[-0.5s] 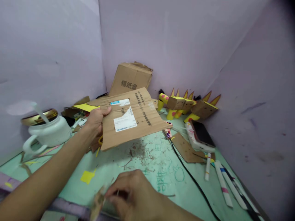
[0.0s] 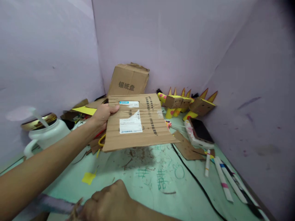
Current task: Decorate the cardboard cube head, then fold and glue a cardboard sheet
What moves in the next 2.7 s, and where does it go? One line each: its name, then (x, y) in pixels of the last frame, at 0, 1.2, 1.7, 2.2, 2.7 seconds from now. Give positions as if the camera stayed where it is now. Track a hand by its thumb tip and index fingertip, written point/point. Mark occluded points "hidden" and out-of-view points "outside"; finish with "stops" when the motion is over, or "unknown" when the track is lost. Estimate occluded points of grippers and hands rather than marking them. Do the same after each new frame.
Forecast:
creased cardboard sheet with shipping label: (136, 122) (153, 124) (146, 123) (148, 126) (151, 159)
left hand: (122, 109)/(124, 104) (137, 106)/(138, 102) (129, 104)/(129, 102) (130, 107)/(131, 104) (136, 141)/(130, 128)

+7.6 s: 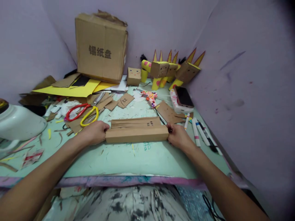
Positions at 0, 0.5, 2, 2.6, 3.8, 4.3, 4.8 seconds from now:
creased cardboard sheet with shipping label: (137, 131) (138, 132) (133, 133) (141, 130) (138, 133) (138, 142) hidden
left hand: (105, 135)/(105, 138) (106, 136)/(106, 139) (110, 133)/(110, 136) (108, 133)/(111, 136) (104, 131)/(108, 136) unknown
right hand: (169, 136)/(164, 133) (169, 138)/(162, 135) (122, 135)/(125, 120) (113, 147)/(114, 127) (167, 123)/(165, 127) (162, 127)/(161, 133) (179, 129)/(180, 119)

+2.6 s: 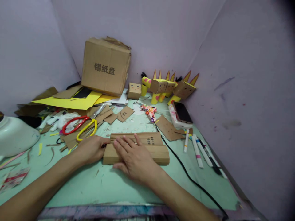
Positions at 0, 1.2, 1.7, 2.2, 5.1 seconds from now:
creased cardboard sheet with shipping label: (141, 147) (138, 151) (137, 160) hidden hidden
right hand: (111, 167)/(113, 143) (168, 140)/(165, 144) (163, 144)/(162, 151) (180, 148)/(181, 137) unknown

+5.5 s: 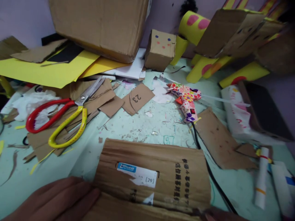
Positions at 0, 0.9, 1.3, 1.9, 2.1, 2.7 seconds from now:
creased cardboard sheet with shipping label: hidden hidden (148, 189) (145, 184) (145, 177) (145, 173)

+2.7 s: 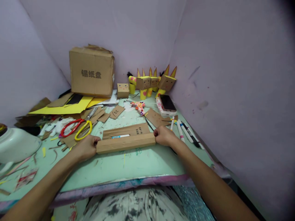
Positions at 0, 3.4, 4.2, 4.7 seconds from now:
creased cardboard sheet with shipping label: (126, 139) hidden hidden (129, 147)

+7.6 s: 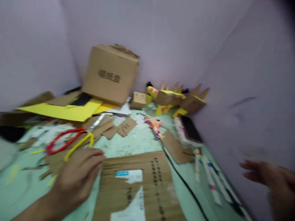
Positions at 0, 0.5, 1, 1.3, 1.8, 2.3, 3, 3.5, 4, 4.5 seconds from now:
creased cardboard sheet with shipping label: (136, 193) (138, 191) (139, 188) (138, 185) (133, 213) (138, 216) (138, 205) (139, 207) (139, 214) (132, 217)
floral patterned hot glue gun: (154, 124) (154, 124) (154, 123) (153, 121) (173, 141) (197, 190) (193, 192) (220, 197) (206, 201) (148, 201)

